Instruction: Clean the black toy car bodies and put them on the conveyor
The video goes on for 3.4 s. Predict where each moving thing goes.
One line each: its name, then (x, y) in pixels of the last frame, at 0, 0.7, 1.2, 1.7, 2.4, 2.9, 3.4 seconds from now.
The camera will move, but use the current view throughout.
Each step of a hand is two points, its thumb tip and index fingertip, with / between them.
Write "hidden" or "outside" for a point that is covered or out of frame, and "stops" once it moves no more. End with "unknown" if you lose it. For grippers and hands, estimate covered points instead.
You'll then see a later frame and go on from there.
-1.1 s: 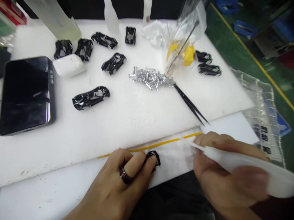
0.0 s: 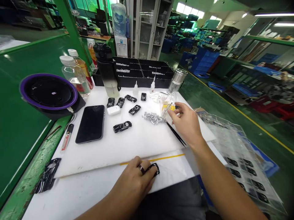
thin metal rod tool: (168, 108) (174, 154) (170, 155) (171, 157) (183, 109) (172, 107) (168, 109)
black toy car body: (153, 170) (154, 169) (154, 169) (155, 169) (154, 168) (153, 169) (147, 159)
left hand: (154, 174)/(160, 169) (152, 176)/(159, 168) (148, 181)/(158, 166) (149, 182)/(157, 166) (153, 175)/(160, 169) (153, 175)/(159, 170) (144, 162)/(151, 156)
right hand: (169, 111)/(172, 106) (178, 150)/(178, 152) (172, 156)/(173, 154) (172, 158)/(173, 156) (191, 106)/(190, 107) (174, 104)/(175, 101) (176, 157)/(172, 149)

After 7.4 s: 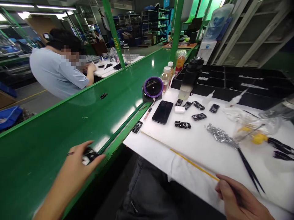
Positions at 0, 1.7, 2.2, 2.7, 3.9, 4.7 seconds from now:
black toy car body: (90, 156) (184, 136) stops
black toy car body: (104, 96) (104, 96) (99, 100) (149, 102) (205, 169) (199, 171)
left hand: (102, 155)/(92, 145) (183, 138)/(187, 129) (104, 98)/(101, 94) (144, 109)/(143, 95) (194, 175)/(202, 177) (190, 176)/(198, 177)

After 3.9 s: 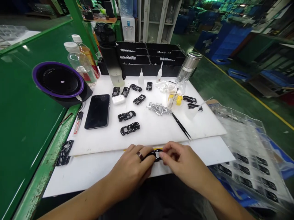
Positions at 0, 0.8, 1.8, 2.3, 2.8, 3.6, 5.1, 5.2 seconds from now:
small silver part: hidden hidden (156, 115) (163, 143) (159, 155) (155, 150) hidden hidden
left hand: (150, 163)/(157, 159) (149, 165)/(155, 160) (149, 165)/(155, 161) (151, 166)/(155, 161) (153, 171)/(156, 160) (153, 171)/(155, 161) (153, 167)/(155, 163) (153, 167)/(155, 164)
right hand: (161, 149)/(163, 152) (159, 113)/(157, 115) (155, 118)/(155, 109) (163, 141)/(166, 140) (163, 155)/(161, 155) (159, 152)/(156, 153) (159, 155)/(154, 154) (159, 155)/(152, 154)

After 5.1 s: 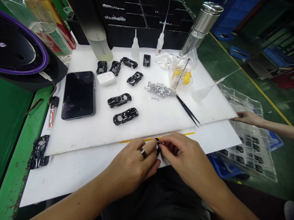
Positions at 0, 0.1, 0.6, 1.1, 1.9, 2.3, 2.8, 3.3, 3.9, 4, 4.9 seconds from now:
left hand: (157, 160)/(159, 155) (157, 159)/(159, 155) (157, 161)/(160, 153) (154, 158)/(159, 151) (151, 156)/(159, 146) (149, 156)/(158, 148) (153, 154)/(161, 146) (153, 153)/(161, 145) (152, 154)/(161, 144) (152, 154)/(161, 144) (154, 153)/(162, 147)
right hand: (163, 145)/(157, 145) (163, 146)/(155, 145) (161, 148)/(156, 145) (160, 149)/(156, 140) (161, 153)/(158, 147) (148, 134)/(142, 124) (159, 153)/(155, 143) (159, 153)/(156, 144) (159, 153)/(156, 144) (160, 153)/(157, 145) (199, 113)/(206, 115)

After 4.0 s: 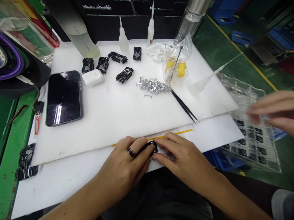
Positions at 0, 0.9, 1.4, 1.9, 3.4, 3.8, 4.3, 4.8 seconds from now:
black tweezers: (184, 106) (184, 106) (192, 104) (197, 137) (188, 139) (187, 143) (187, 142) (188, 145)
right hand: (154, 155)/(151, 146) (196, 109)/(202, 111) (188, 116)/(195, 104) (174, 141)/(173, 137) (161, 142)/(159, 141) (159, 145)/(157, 143) stops

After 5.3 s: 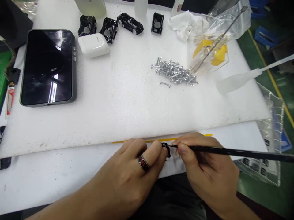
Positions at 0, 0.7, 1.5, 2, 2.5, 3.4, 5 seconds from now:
white squeeze bottle with long nozzle: (236, 82) (236, 82) (236, 82) (236, 82) (236, 82) (236, 82) (275, 144)
black tweezers: (230, 152) (226, 165) (235, 156) (233, 167) (228, 172) (261, 193) (256, 93)
right hand: (178, 149)/(179, 145) (173, 151)/(173, 149) (185, 151)/(187, 148) (179, 159)/(178, 158) (177, 161)/(178, 161) (198, 171)/(201, 170) (245, 130)/(238, 115)

